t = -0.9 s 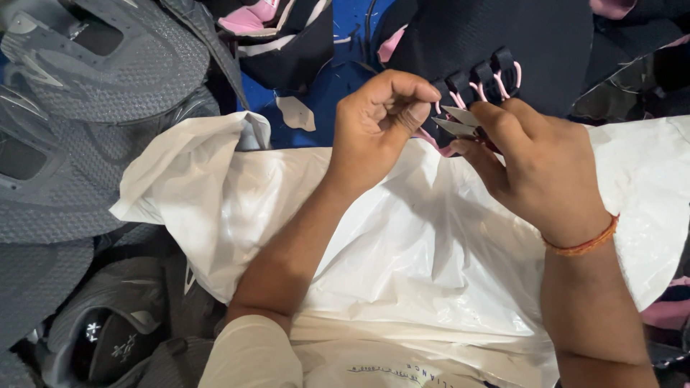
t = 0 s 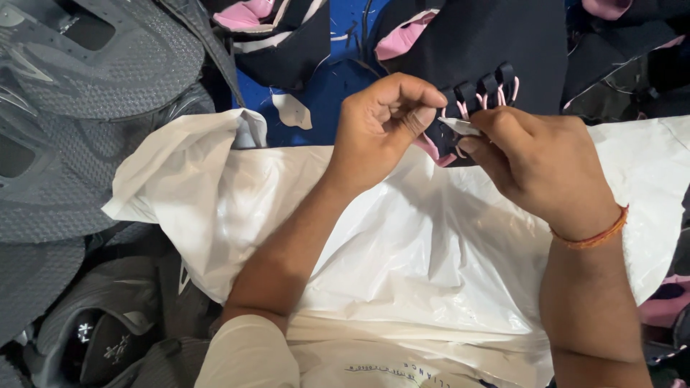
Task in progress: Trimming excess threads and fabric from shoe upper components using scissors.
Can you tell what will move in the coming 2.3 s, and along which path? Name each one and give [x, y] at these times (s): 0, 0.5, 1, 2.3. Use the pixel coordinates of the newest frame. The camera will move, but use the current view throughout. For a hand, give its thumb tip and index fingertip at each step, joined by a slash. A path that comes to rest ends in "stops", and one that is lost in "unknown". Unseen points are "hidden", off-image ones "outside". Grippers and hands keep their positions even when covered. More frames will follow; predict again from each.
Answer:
navy shoe upper with pink laces: [485, 65] [484, 62] [449, 28] [495, 85]
thread snip scissors: [472, 129] [472, 130] [569, 81] [624, 97]
left hand: [436, 108]/[439, 101] [434, 105]/[438, 98] [376, 70]/[370, 61] [436, 125]/[442, 83]
right hand: [461, 146]/[480, 128] [458, 153]/[491, 122] [493, 112]/[548, 55] [527, 123]/[546, 80]

